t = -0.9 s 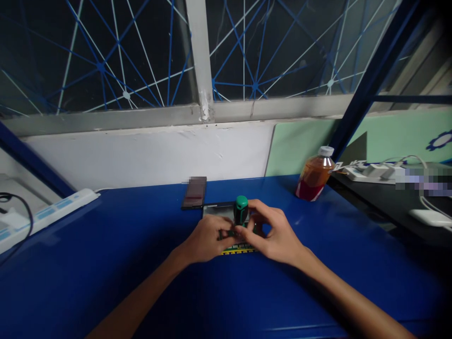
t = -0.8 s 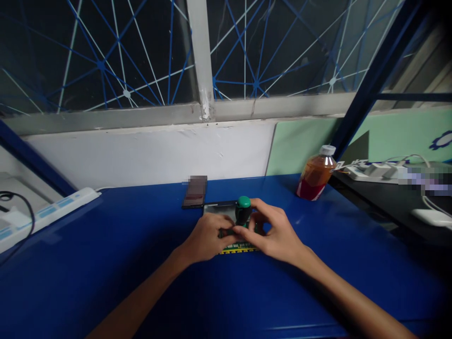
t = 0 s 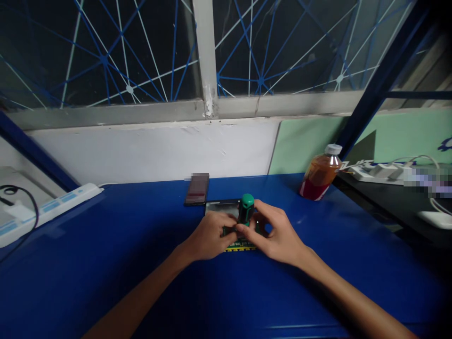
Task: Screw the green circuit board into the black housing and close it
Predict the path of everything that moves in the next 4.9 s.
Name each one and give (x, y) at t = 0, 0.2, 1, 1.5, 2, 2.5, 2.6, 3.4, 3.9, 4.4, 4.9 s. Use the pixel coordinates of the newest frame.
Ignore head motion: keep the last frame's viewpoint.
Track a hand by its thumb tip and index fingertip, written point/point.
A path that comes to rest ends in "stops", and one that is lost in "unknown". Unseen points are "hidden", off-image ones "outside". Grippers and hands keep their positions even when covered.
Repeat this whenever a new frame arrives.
green and black screwdriver: (245, 212) (246, 213) (246, 211) (246, 213) (247, 213) (250, 212) (258, 202) (279, 188) (280, 187) (275, 190) (276, 189)
left hand: (241, 231)/(238, 242) (242, 233)/(241, 238) (242, 231)/(242, 241) (240, 230)/(236, 245) (238, 231)/(231, 245) (246, 238)/(244, 234) (248, 242)/(248, 229) (251, 258)/(250, 235) (253, 254)/(252, 237) (254, 242)/(251, 229) (247, 229)/(251, 233)
right hand: (242, 228)/(245, 220) (241, 228)/(244, 218) (243, 228)/(244, 219) (243, 230)/(242, 218) (242, 230)/(246, 222) (241, 229)/(246, 219) (248, 216)/(252, 210) (274, 193)/(288, 197) (272, 192)/(284, 196) (267, 194)/(272, 193) (267, 194)/(272, 193)

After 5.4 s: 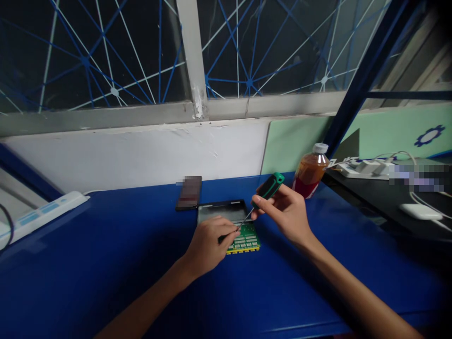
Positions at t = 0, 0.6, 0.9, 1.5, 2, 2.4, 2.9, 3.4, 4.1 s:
left hand: (240, 232)/(243, 236) (239, 232)/(242, 237) (238, 232)/(242, 237) (237, 231)/(236, 241) (237, 230)/(238, 240) (236, 230)/(236, 240) (235, 231)/(238, 237) (235, 232)/(237, 238) (234, 232)/(234, 241)
right hand: (255, 198)/(261, 196) (256, 198)/(264, 197) (257, 200)/(264, 197) (255, 204)/(261, 200) (258, 202)/(264, 199) (256, 204)/(262, 200) (253, 205)/(260, 201) (255, 205)/(261, 202) (252, 210)/(257, 206)

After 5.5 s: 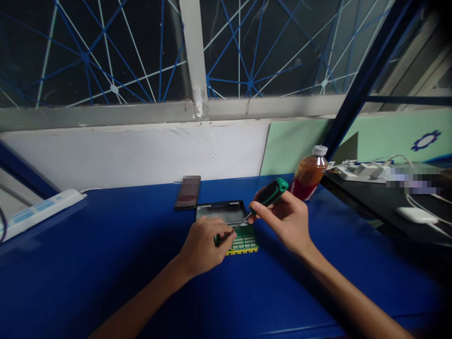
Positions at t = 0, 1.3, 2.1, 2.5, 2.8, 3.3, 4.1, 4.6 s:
green and black screwdriver: (268, 197) (271, 194) (273, 192) (272, 192) (264, 193) (261, 193) (257, 195) (258, 197)
left hand: (234, 234)/(231, 243) (236, 232)/(239, 233) (237, 230)/(244, 229) (230, 221)/(238, 222) (230, 223)/(235, 222) (232, 227)/(237, 228) (233, 229)/(237, 231) (233, 229)/(237, 233)
right hand: (254, 208)/(260, 203) (259, 202)/(265, 201) (261, 199)/(267, 197) (260, 199)/(266, 198) (254, 200)/(260, 198) (252, 200)/(260, 202) (250, 204)/(257, 204) (249, 206)/(261, 176)

